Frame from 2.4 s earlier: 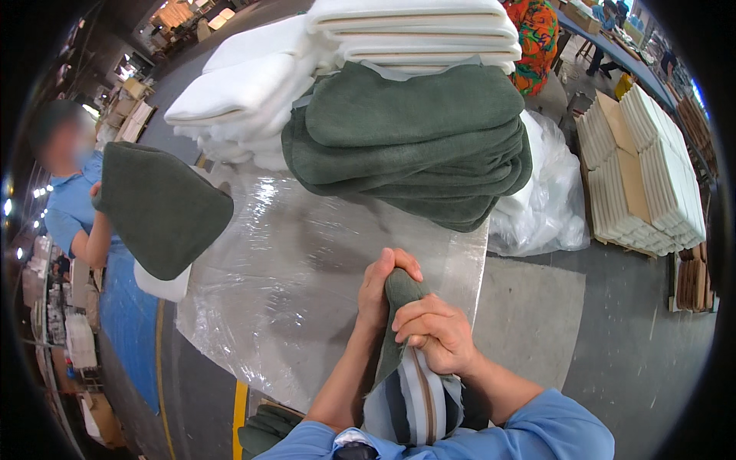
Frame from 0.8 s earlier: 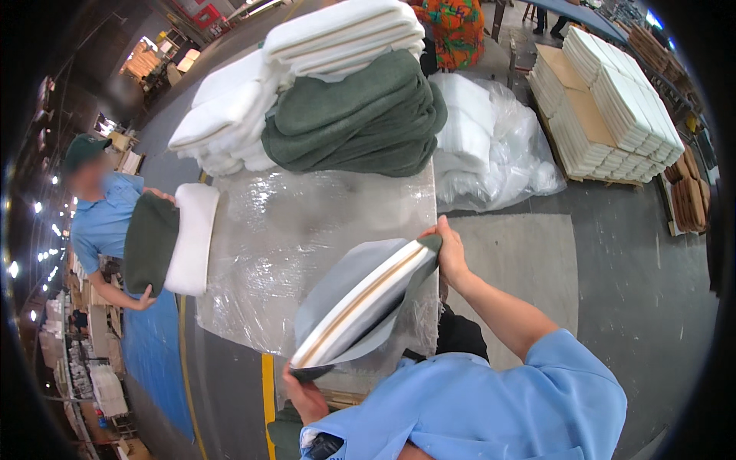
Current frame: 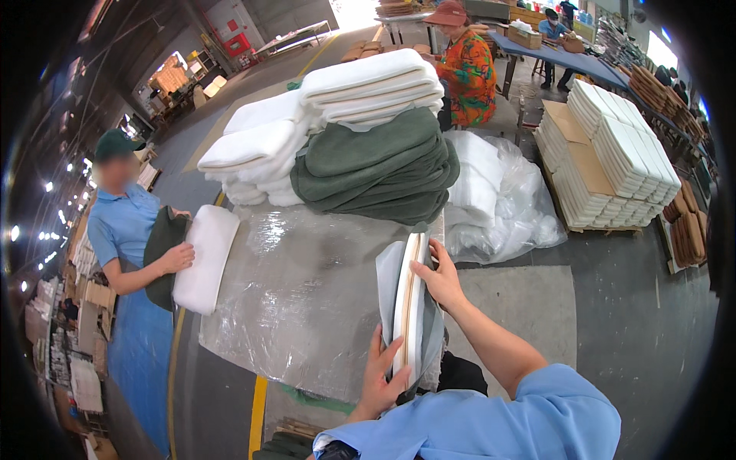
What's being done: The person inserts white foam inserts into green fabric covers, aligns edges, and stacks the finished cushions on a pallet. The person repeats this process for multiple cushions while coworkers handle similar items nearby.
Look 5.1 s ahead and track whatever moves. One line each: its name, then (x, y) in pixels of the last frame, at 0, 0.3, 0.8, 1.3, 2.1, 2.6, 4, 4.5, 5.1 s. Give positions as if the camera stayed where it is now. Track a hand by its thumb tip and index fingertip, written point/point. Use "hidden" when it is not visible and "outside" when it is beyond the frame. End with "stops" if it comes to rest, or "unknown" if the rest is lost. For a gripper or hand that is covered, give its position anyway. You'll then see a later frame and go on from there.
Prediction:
left hand: (410, 368)/(395, 334) (414, 279)/(390, 244) (417, 278)/(396, 245) (417, 276)/(395, 246) (412, 229)/(410, 225) (404, 232)/(403, 227) (413, 226)/(417, 221) (410, 231)/(411, 225) (408, 220)/(407, 220)
right hand: (415, 262)/(428, 239) (416, 242)/(423, 222) (417, 240)/(418, 231) (418, 230)/(417, 227) (419, 225)/(417, 226) (417, 229)/(411, 225) (426, 228)/(425, 212) (423, 235)/(426, 232) (417, 219)/(416, 219)

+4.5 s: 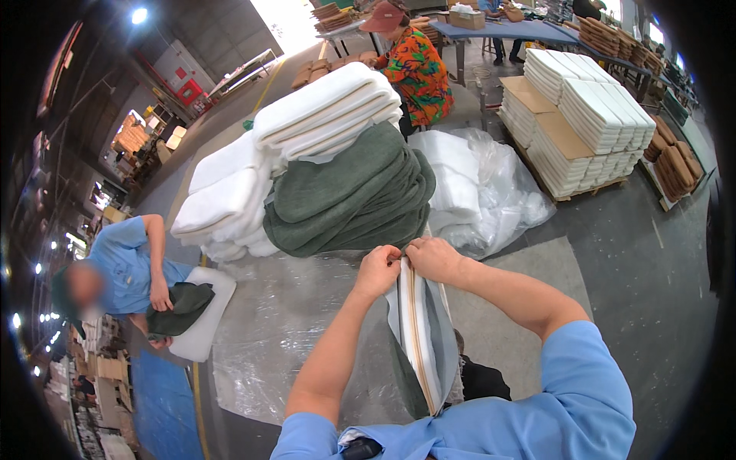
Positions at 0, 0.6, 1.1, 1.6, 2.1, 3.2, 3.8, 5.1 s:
green fabric cushion cover with white foam insert: (419, 331) (414, 329) (398, 333) (396, 333) (385, 335) (378, 339) (372, 336) (370, 336)
left hand: (398, 259)/(397, 252) (393, 249)/(392, 248) (371, 259)/(367, 256) (366, 262)/(362, 259) (349, 265)/(351, 262) (343, 269)/(342, 270) stops
right hand: (413, 260)/(414, 256) (403, 245)/(401, 245) (372, 253)/(370, 251) (366, 255)/(365, 253) (356, 259)/(357, 259) (354, 259)/(348, 260) (350, 260)/(344, 259) (352, 260)/(351, 260)

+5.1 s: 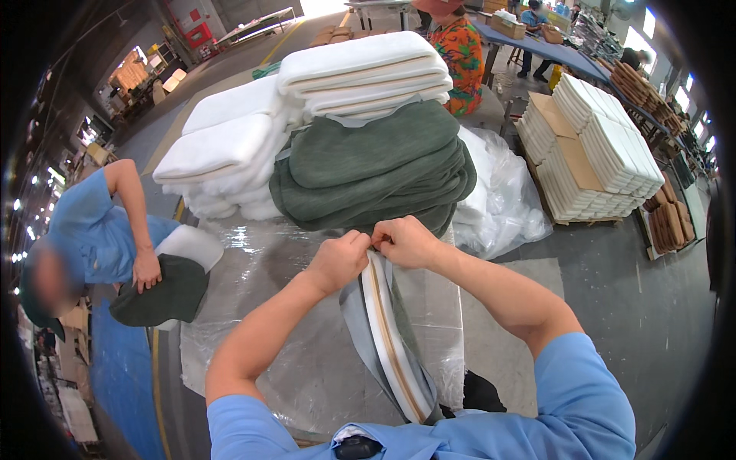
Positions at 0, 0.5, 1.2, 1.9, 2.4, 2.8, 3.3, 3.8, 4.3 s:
left hand: (364, 252)/(363, 248) (365, 248)/(366, 244) (369, 239)/(367, 241) (375, 240)/(375, 237) (374, 249)/(378, 242) (373, 247)/(374, 241) (373, 243)/(372, 238) (373, 251)/(371, 249) (370, 252)/(370, 251)
right hand: (380, 243)/(377, 243) (381, 239)/(380, 239) (390, 267)/(377, 249) (400, 267)/(383, 246) stops

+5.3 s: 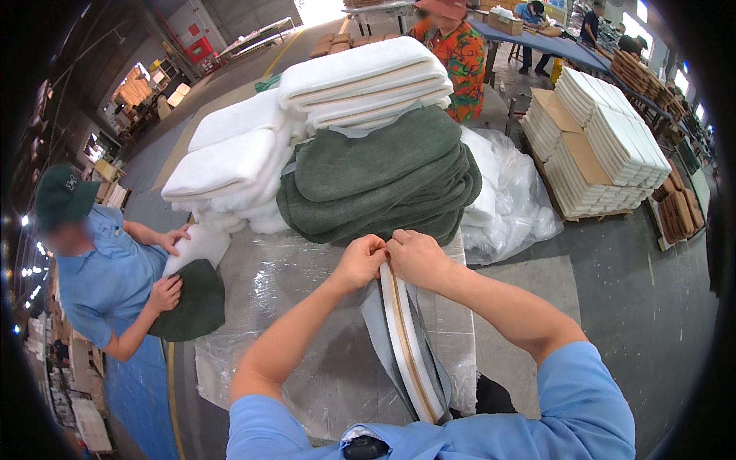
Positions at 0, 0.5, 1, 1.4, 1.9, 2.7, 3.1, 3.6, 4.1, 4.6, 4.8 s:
green fabric cushion cover with white foam insert: (405, 339) (407, 339) (411, 339) (411, 337) (414, 337) (412, 343) (421, 345) (409, 349) (400, 357) (395, 366) (397, 367)
left hand: (388, 252)/(388, 253) (388, 256)/(386, 249) (392, 268)/(390, 261) (393, 269)/(390, 262) (397, 268)/(393, 264) (397, 245)/(407, 250) (391, 263)/(402, 272) (375, 275)/(388, 278) (357, 286)/(369, 284) (427, 414)/(393, 387) (419, 410)/(381, 387)
right hand: (391, 255)/(393, 252) (395, 249)/(395, 251) (395, 248)/(394, 248) (398, 257)/(389, 254) (399, 257)/(397, 254) (400, 272)/(416, 280) (399, 302)/(419, 300) (376, 254)/(369, 257) (356, 270)/(352, 270) (365, 267)/(370, 267) (381, 257)/(377, 265)

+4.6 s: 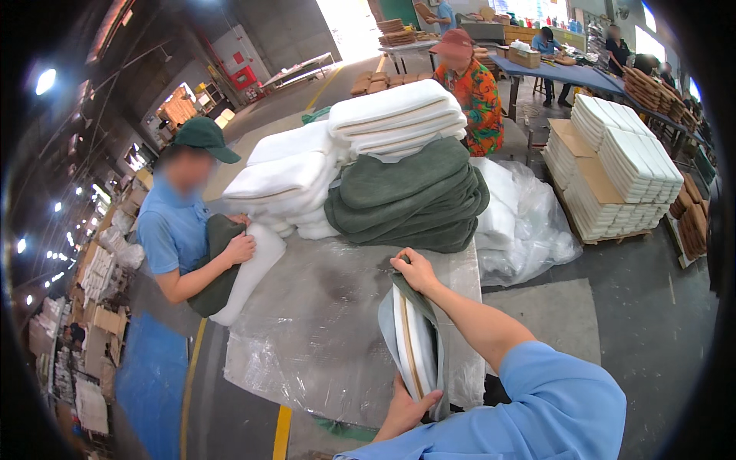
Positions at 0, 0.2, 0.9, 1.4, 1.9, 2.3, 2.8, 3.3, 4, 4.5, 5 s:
green fabric cushion cover with white foam insert: (412, 343) (413, 342) (458, 361) (449, 358) (434, 353) (440, 357) (457, 374) (449, 386) (422, 372) (457, 309) (435, 349)
left hand: (436, 387)/(409, 365) (429, 386)/(398, 364) (428, 402)/(412, 372) (415, 404)/(402, 376) (393, 391)/(381, 367) (397, 397)/(384, 374) (411, 408)/(406, 381) (373, 422)/(378, 423) (333, 343)/(357, 339) (408, 319)/(420, 317) (445, 334)/(452, 341)
right hand: (392, 258)/(397, 261) (405, 246)/(402, 257) (513, 286)/(488, 309) (496, 287)/(474, 314) (495, 298)/(473, 312) (503, 305)/(482, 314) (500, 320)/(488, 333) (489, 338)/(485, 329) (475, 385)/(469, 352) (480, 338)/(486, 306) (470, 342)/(471, 321)

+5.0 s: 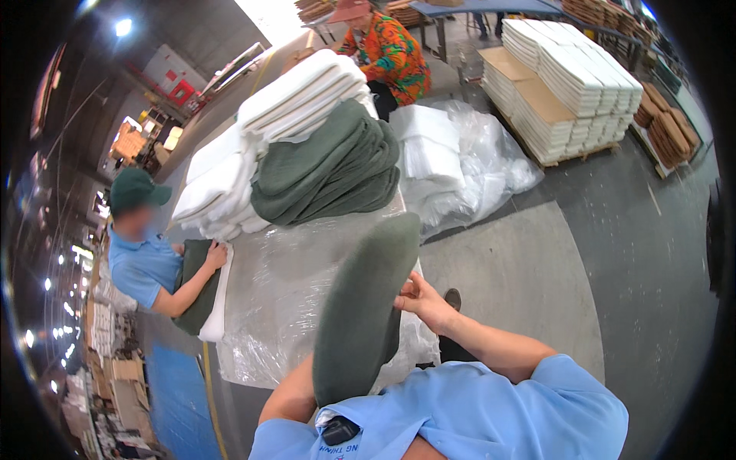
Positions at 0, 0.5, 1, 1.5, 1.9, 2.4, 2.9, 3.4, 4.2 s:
green fabric cushion cover with white foam insert: (363, 310) (403, 322) (415, 328) (437, 332) (430, 338) (436, 342) (431, 330) (384, 349) (345, 295)
left hand: (368, 294)/(383, 298) (394, 308)/(397, 316) (408, 293)/(406, 304) (409, 293)/(406, 309) (412, 299)/(406, 313) (421, 292)/(413, 306) (405, 313)/(400, 309) (374, 410)/(374, 410) (349, 286)/(362, 290)
right hand: (392, 297)/(399, 275) (421, 319)/(419, 308) (451, 296)/(437, 298) (428, 300)/(426, 306) (432, 316)/(431, 317) (435, 316)/(434, 316) (466, 285)/(466, 277) (407, 345)/(385, 330) (376, 293)/(389, 256)

